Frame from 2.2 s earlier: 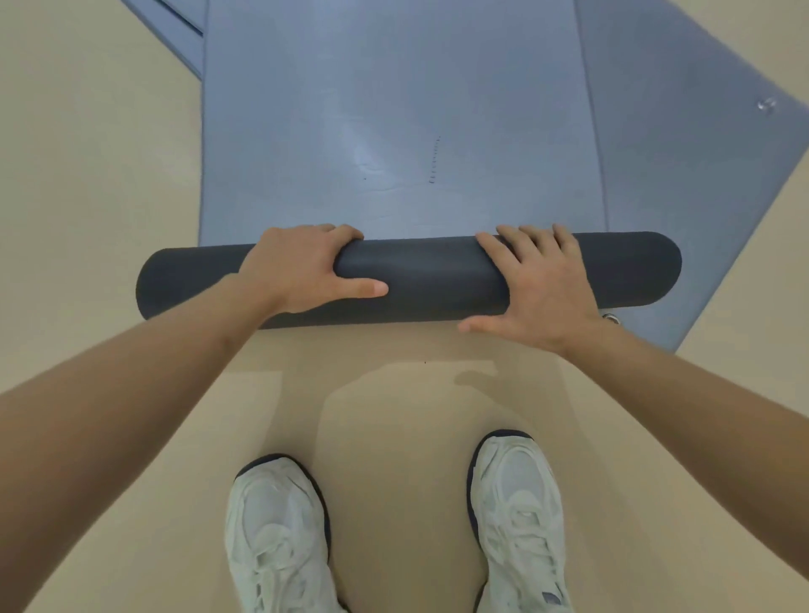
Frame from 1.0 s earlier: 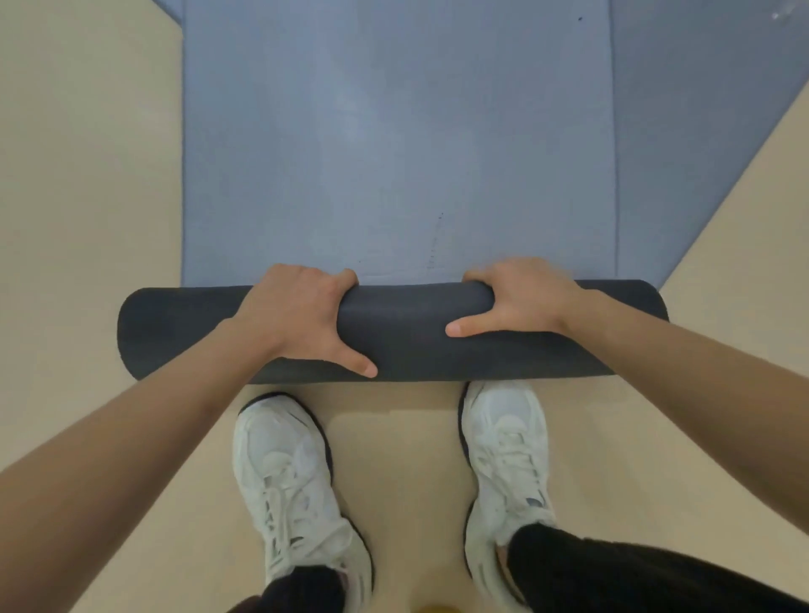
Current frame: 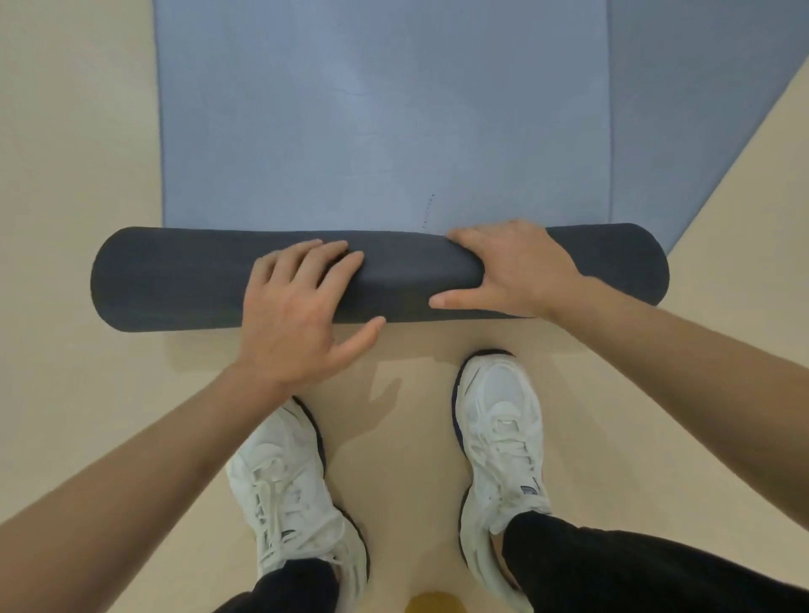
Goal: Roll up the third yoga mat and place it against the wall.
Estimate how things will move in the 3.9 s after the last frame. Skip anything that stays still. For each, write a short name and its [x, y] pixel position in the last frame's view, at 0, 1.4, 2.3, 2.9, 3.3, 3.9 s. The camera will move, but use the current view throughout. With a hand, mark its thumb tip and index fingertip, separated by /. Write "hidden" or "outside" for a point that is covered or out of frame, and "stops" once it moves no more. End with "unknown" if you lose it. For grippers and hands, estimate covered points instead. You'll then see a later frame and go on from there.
blue-grey yoga mat with black underside: [386, 259] [383, 156] [386, 141] [374, 301] [367, 277] [355, 225]
left hand: [377, 312]/[349, 257] [387, 215]/[339, 115] [373, 199]/[341, 116] [371, 336]/[351, 279] [398, 356]/[378, 254] [388, 254]/[372, 186]
right hand: [432, 299]/[447, 246] [439, 180]/[465, 123] [446, 200]/[459, 116] [451, 331]/[433, 274] [439, 276]/[436, 237] [441, 304]/[424, 198]

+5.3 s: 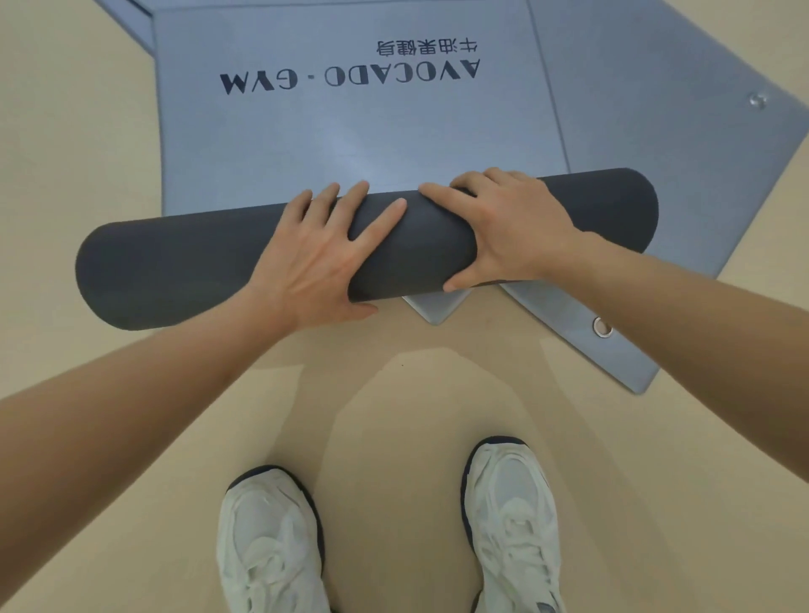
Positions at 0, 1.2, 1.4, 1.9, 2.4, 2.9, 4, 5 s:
blue-grey yoga mat with black underside: [369, 234] [359, 362] [360, 343] [359, 310] [355, 281] [346, 239] [362, 365] [348, 358]
left hand: [371, 306]/[389, 199] [386, 434]/[374, 334] [381, 416]/[369, 302] [376, 348]/[379, 265] [369, 352]/[381, 260] [363, 274]/[369, 180] [387, 421]/[394, 307] [410, 407]/[397, 307]
right hand: [446, 285]/[430, 185] [443, 372]/[422, 300] [436, 384]/[426, 295] [435, 367]/[423, 284] [430, 323]/[406, 225] [448, 307]/[432, 202] [477, 404]/[438, 303] [464, 350]/[460, 273]

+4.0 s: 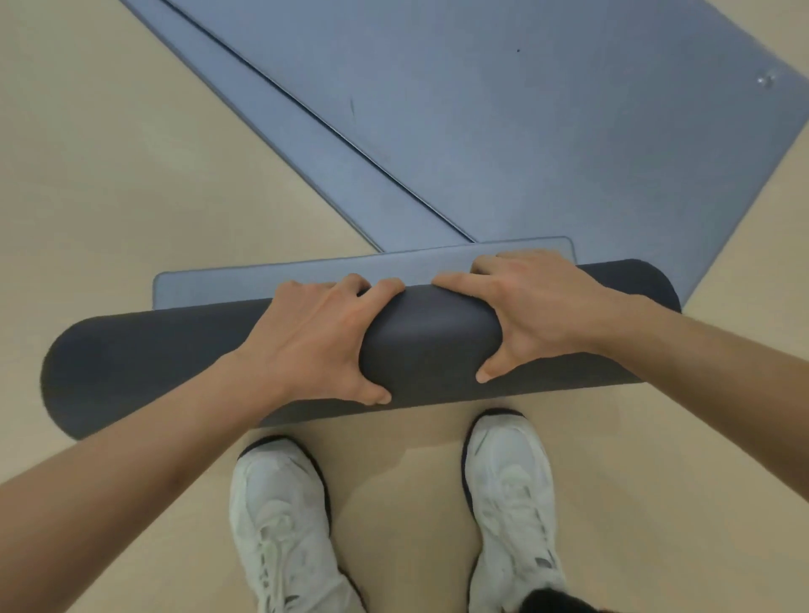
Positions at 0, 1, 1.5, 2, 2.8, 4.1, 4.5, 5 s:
blue-grey yoga mat with black underside: [367, 341] [353, 334] [354, 305] [356, 284] [311, 266] hidden hidden hidden
left hand: [392, 394]/[397, 285] [413, 382]/[400, 286] [411, 327]/[400, 244] [432, 351]/[429, 265] [430, 327]/[426, 238] unknown
right hand: [478, 379]/[441, 282] [466, 327]/[463, 252] [470, 338]/[477, 274] [521, 283]/[554, 213] [543, 296]/[574, 213] unknown

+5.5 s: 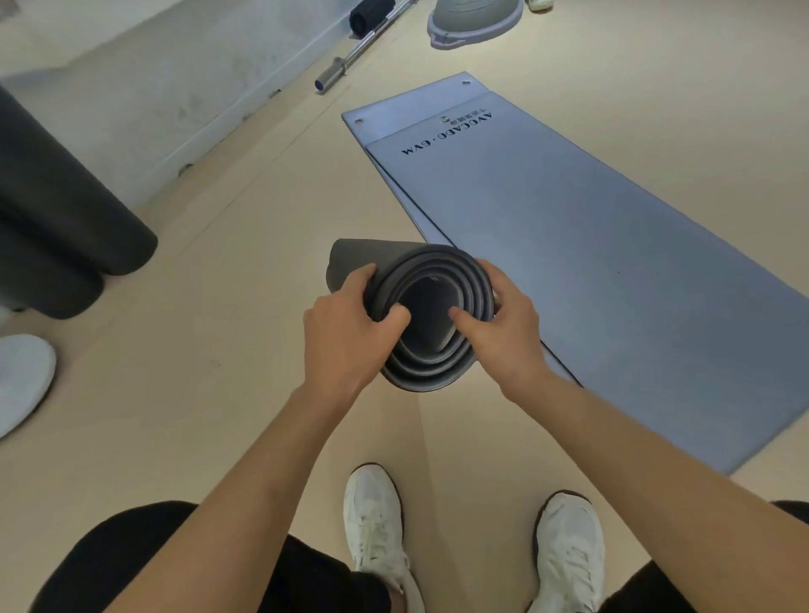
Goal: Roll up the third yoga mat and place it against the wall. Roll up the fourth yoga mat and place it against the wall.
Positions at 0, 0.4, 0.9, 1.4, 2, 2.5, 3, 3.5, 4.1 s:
blue-grey yoga mat with black underside: [407, 303] [434, 211] [314, 11] outside outside outside outside outside outside
left hand: [396, 300]/[374, 261] [427, 229]/[399, 200] [288, 90]/[290, 80] outside outside outside outside outside outside
right hand: [450, 308]/[463, 261] [478, 238]/[484, 193] [394, 85]/[371, 48] outside outside outside outside outside outside

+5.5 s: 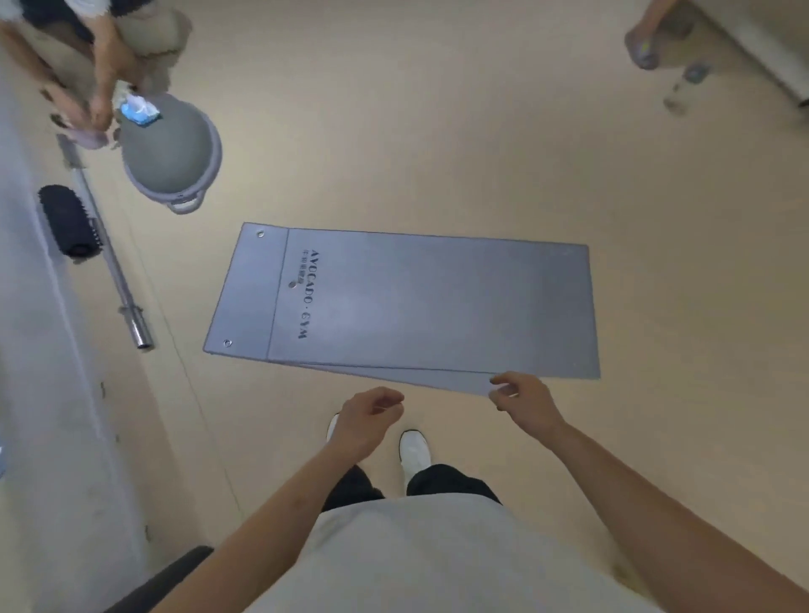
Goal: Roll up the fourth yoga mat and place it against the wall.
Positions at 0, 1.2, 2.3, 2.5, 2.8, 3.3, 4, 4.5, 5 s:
blue-grey yoga mat with black underside: [436, 306] [436, 306] [488, 327] [485, 322] [484, 328] [478, 340] [440, 326] [420, 341] [443, 367]
left hand: [398, 413]/[404, 404] [663, 386]/[660, 385] [591, 380]/[576, 370] [595, 379]/[579, 368] [595, 403]/[577, 393] [594, 412]/[585, 407] [557, 436]/[554, 430] [561, 461]/[548, 461] [589, 498]/[587, 522]
right hand: [491, 396]/[490, 387] [744, 396]/[736, 392] [597, 364]/[604, 345] [600, 355]/[609, 336] [600, 364]/[598, 353] [596, 389]/[594, 377] [586, 380]/[586, 372] [568, 438]/[564, 421] [600, 482]/[593, 470]

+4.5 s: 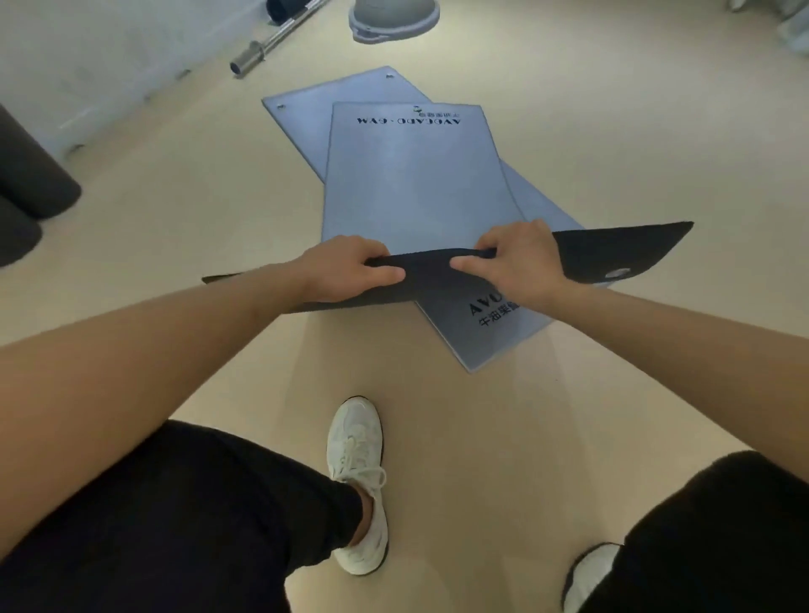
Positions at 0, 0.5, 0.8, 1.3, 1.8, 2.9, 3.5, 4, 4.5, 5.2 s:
blue-grey yoga mat with black underside: [415, 196] [415, 242] [414, 274] [394, 304] [402, 313] [411, 381] [410, 375] [409, 379] [407, 368] [405, 336]
left hand: [403, 268]/[388, 276] [382, 359]/[335, 398] [373, 427]/[328, 478] [374, 491]/[347, 465] [389, 515]/[380, 440] [407, 540]/[376, 520] [396, 480]/[355, 484] [391, 477]/[376, 459] [396, 464]/[374, 429] [394, 419]/[379, 386]
right hand: [451, 250]/[474, 253] [431, 371]/[443, 363] [437, 449]/[440, 406] [430, 476]/[430, 481] [422, 436]/[428, 441] [428, 536]/[466, 530] [427, 519]/[440, 475] [429, 500]/[431, 453] [428, 440]/[443, 414] [422, 415]/[435, 386]

